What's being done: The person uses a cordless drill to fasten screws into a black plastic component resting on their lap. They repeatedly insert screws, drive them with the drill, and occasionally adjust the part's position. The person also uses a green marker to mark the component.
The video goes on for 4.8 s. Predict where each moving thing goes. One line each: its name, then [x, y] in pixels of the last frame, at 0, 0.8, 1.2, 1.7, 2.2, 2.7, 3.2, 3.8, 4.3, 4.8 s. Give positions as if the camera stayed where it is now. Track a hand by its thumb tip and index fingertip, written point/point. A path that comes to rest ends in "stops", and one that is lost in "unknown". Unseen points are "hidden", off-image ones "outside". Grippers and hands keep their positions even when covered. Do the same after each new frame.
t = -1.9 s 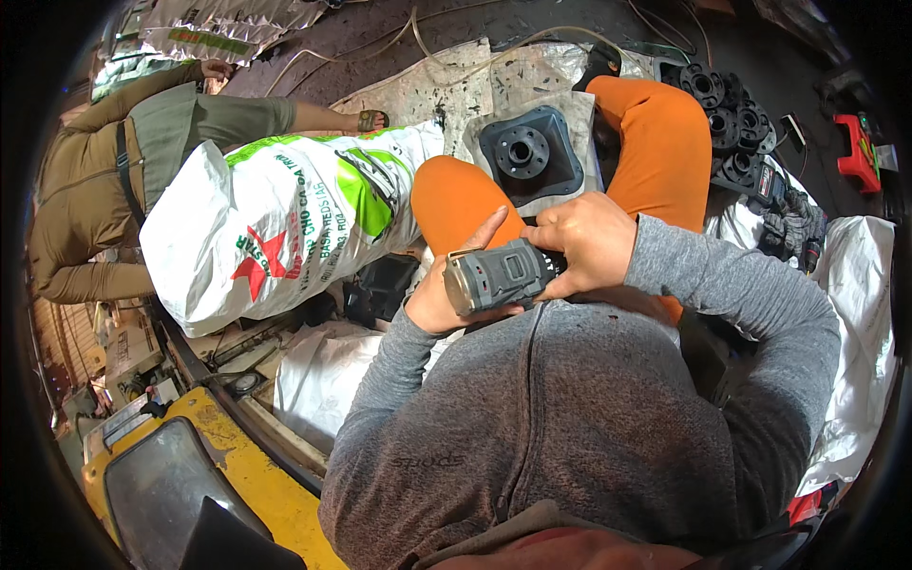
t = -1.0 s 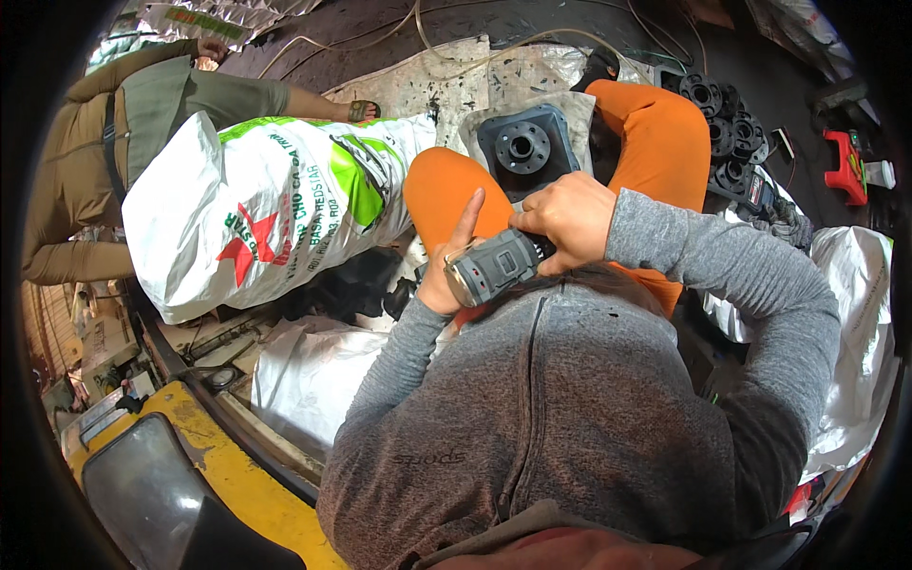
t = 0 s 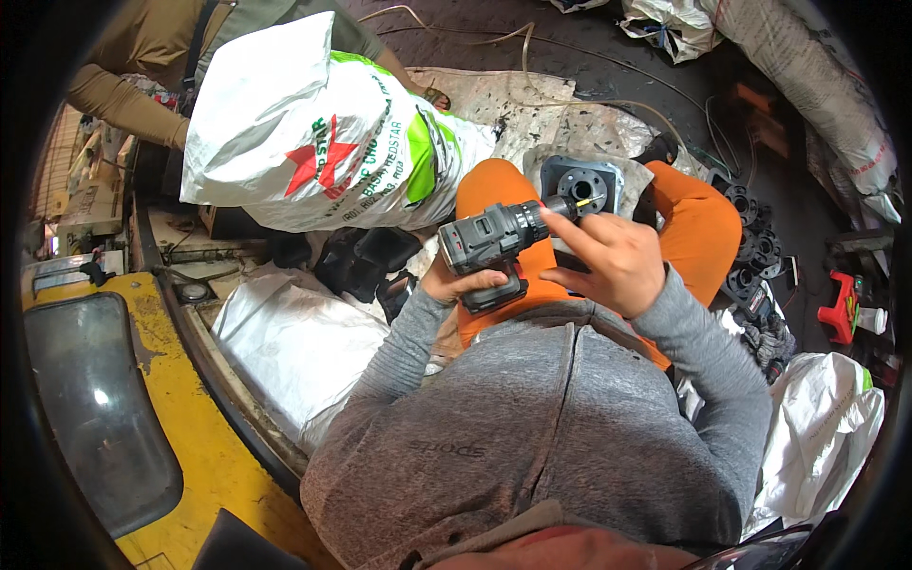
grey cordless drill: [493, 238] [534, 305] [530, 286] [530, 295] [516, 250] [503, 230] [528, 231] [522, 217] [530, 232] [549, 250]
handful of silver screws: hidden hidden hidden hidden hidden [626, 240] [622, 238] [617, 251] [620, 242] [606, 246]
left hand: [504, 280]/[501, 242] [543, 311]/[549, 263] [541, 305]/[526, 227] [528, 297]/[527, 238] [535, 277]/[527, 223] [516, 263]/[515, 229] [538, 274]/[539, 212] [531, 261]/[527, 207] [539, 275]/[544, 218] [540, 271]/[554, 214]
right hand: [553, 274]/[547, 212] [585, 313]/[562, 269] [590, 292]/[580, 249] [587, 300]/[572, 263] [627, 199]/[613, 175] [632, 217]/[611, 206] [641, 209]/[604, 204] [617, 219]/[598, 213] [627, 212]/[614, 208] [611, 220]/[595, 211]

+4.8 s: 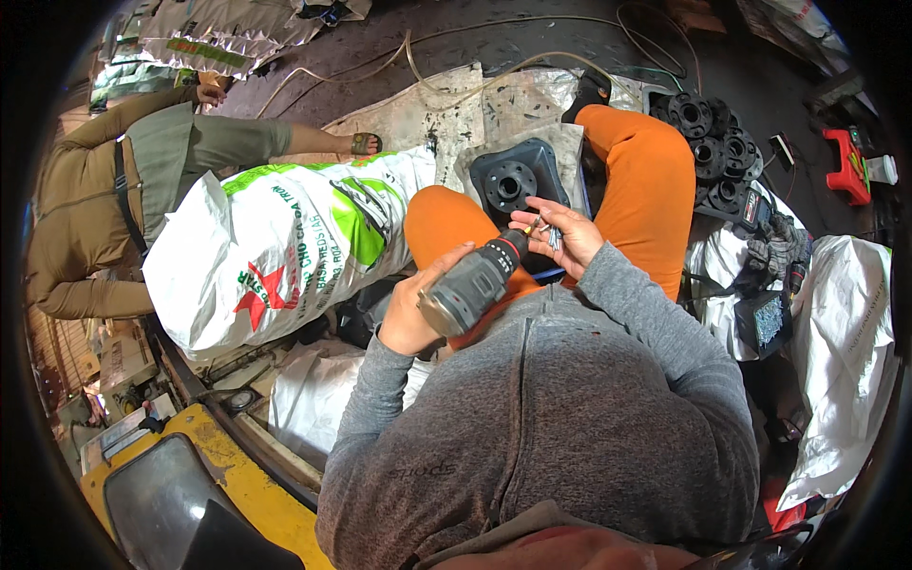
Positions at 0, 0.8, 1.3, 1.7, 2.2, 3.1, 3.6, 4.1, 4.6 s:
grey cordless drill: [473, 284] [484, 214] [491, 206] [490, 207] [463, 210] [416, 230] [441, 245] [463, 300] [492, 326]
handful of silver screws: [550, 235] hidden hidden hidden [558, 196] hidden hidden hidden hidden
left hand: [474, 305]/[464, 248] [492, 244]/[484, 206] [478, 230]/[486, 196] [477, 231]/[489, 195] [477, 243]/[475, 214] [436, 255]/[434, 244] [463, 278]/[448, 242] [491, 292]/[475, 245] [493, 313]/[441, 260]
right hand: [542, 209]/[527, 203] [522, 181]/[526, 192] [518, 183]/[518, 198] [513, 185]/[514, 198] [553, 174]/[541, 167] [739, 279]/[731, 268] [736, 265]/[761, 232] [493, 280]/[477, 265] [526, 310]/[499, 286]

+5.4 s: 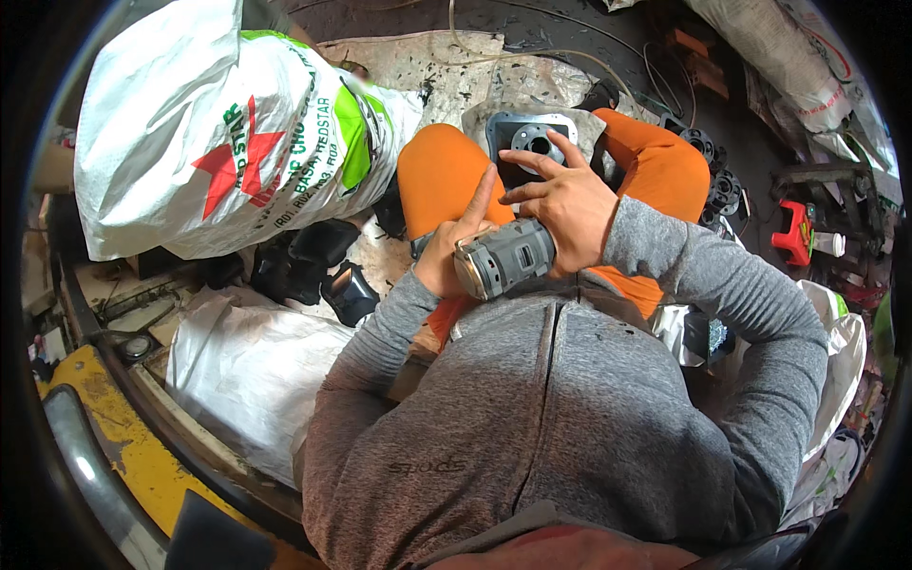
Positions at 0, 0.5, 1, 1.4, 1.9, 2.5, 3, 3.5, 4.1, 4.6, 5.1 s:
grey cordless drill: [507, 256] [487, 244] [494, 244] [460, 212] [482, 238] [442, 205] [467, 120] [553, 90] [491, 196] [486, 211] [508, 248]
left hand: [503, 253]/[478, 169] [500, 249]/[464, 167] [509, 256]/[489, 177] [487, 233]/[444, 149] [499, 253]/[482, 177] [470, 239]/[474, 198] [489, 183]/[513, 152] [582, 157]/[590, 139] [494, 225]/[498, 187] [488, 224]/[483, 206] [501, 248]/[498, 229]
right hand: [549, 259]/[522, 210] [531, 239]/[519, 204] [549, 257]/[526, 219] [509, 205]/[498, 167] [530, 233]/[514, 203] [517, 200]/[488, 154] [515, 178]/[476, 91] [612, 116]/[570, 72] [551, 208]/[526, 171] [530, 203]/[506, 164] [549, 236]/[531, 207]

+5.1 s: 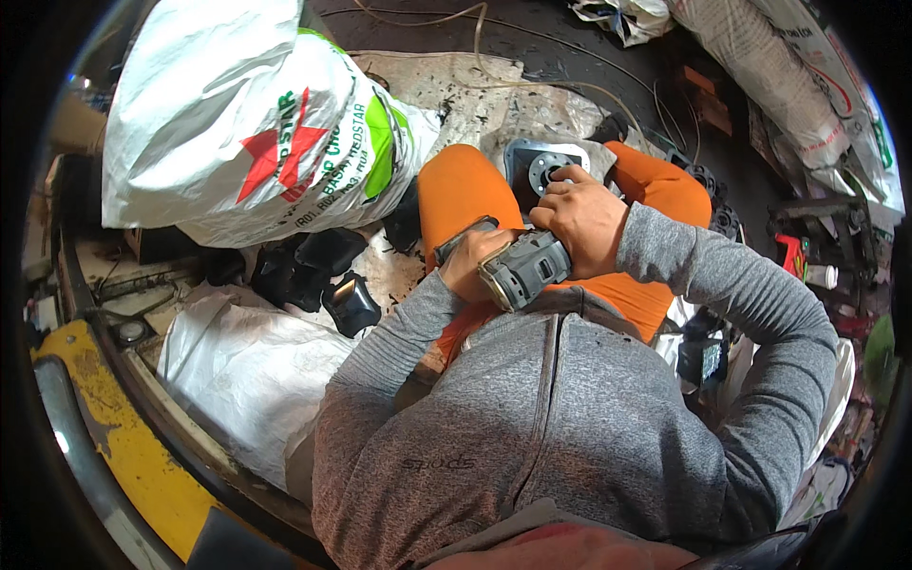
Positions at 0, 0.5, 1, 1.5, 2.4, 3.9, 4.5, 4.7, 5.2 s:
grey cordless drill: [526, 268] [525, 269] [482, 222] [504, 259] [493, 223] [458, 212] [479, 245] [502, 236] [491, 220]
left hand: [518, 268]/[517, 249] [512, 274]/[521, 240] [499, 247]/[505, 222] [503, 267]/[499, 246] [504, 248]/[509, 217] [471, 251]/[475, 229] [465, 276]/[461, 256] [500, 265]/[495, 234] [495, 253]/[494, 213]
right hand: [566, 259]/[551, 230] [573, 260]/[564, 230] [538, 211]/[521, 177] [559, 247]/[540, 223] [537, 216]/[523, 183] [732, 186]/[741, 166] [701, 361]/[706, 358] [691, 367]/[698, 367] [726, 298]/[725, 292]

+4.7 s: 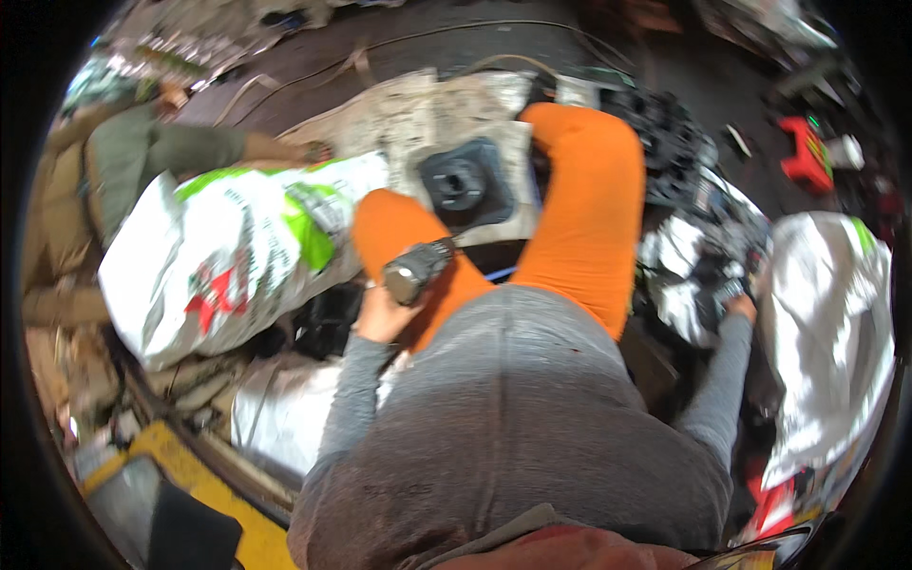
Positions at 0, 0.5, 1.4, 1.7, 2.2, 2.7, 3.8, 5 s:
grey cordless drill: [416, 271] [381, 273] [379, 256] [383, 258] [385, 256] [387, 245] [394, 247] [386, 189]
left hand: [422, 297]/[411, 271] [395, 299]/[383, 265] [394, 287]/[383, 249] [397, 286]/[388, 248] [391, 285]/[392, 236] [388, 281]/[384, 229] [392, 276]/[396, 220] [392, 218]/[393, 194]
right hand: [722, 301]/[731, 297] [711, 223]/[712, 214] [469, 195]/[462, 186] [471, 203]/[461, 195] [471, 213]/[459, 208] [469, 209]/[456, 206] [470, 215]/[457, 213] [476, 163]/[475, 161]

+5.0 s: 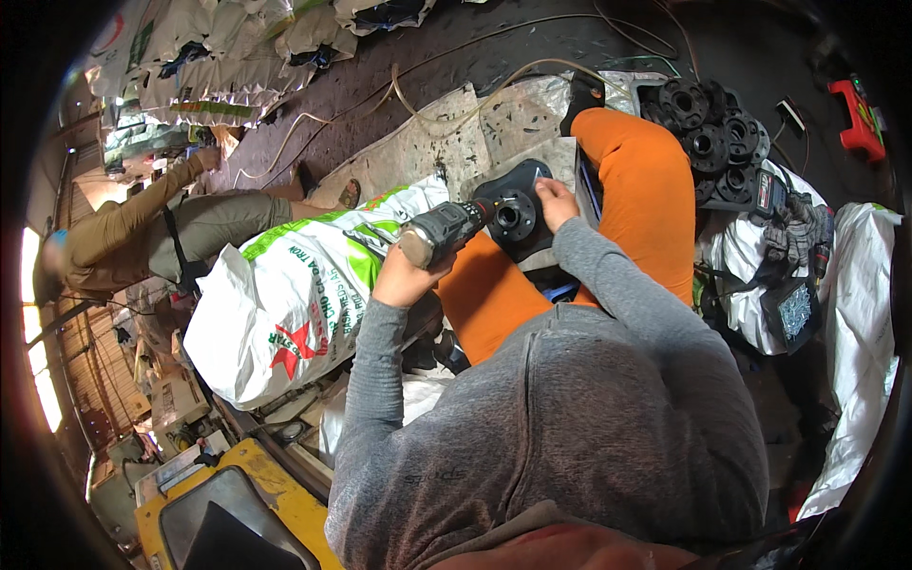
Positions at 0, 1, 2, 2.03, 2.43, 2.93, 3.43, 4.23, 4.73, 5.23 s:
grey cordless drill: [442, 232] [467, 209] [427, 264] [426, 273] [454, 323] [467, 327] [434, 324] [418, 319] [434, 322] [454, 325]
left hand: [451, 259]/[450, 236] [468, 240]/[460, 213] [451, 285]/[445, 254] [450, 297]/[441, 263] [478, 332]/[449, 280] [475, 334]/[449, 276] [466, 331]/[415, 274] [458, 324]/[400, 276] [472, 315]/[410, 285] [480, 319]/[421, 281]
right hand: [535, 183]/[534, 179] [515, 195]/[516, 198] [517, 207]/[522, 183] [514, 226]/[513, 189] [494, 319]/[464, 290] [506, 332]/[490, 293] [470, 324]/[435, 290] [449, 341]/[406, 317] [461, 363]/[425, 338] [480, 311]/[433, 299]

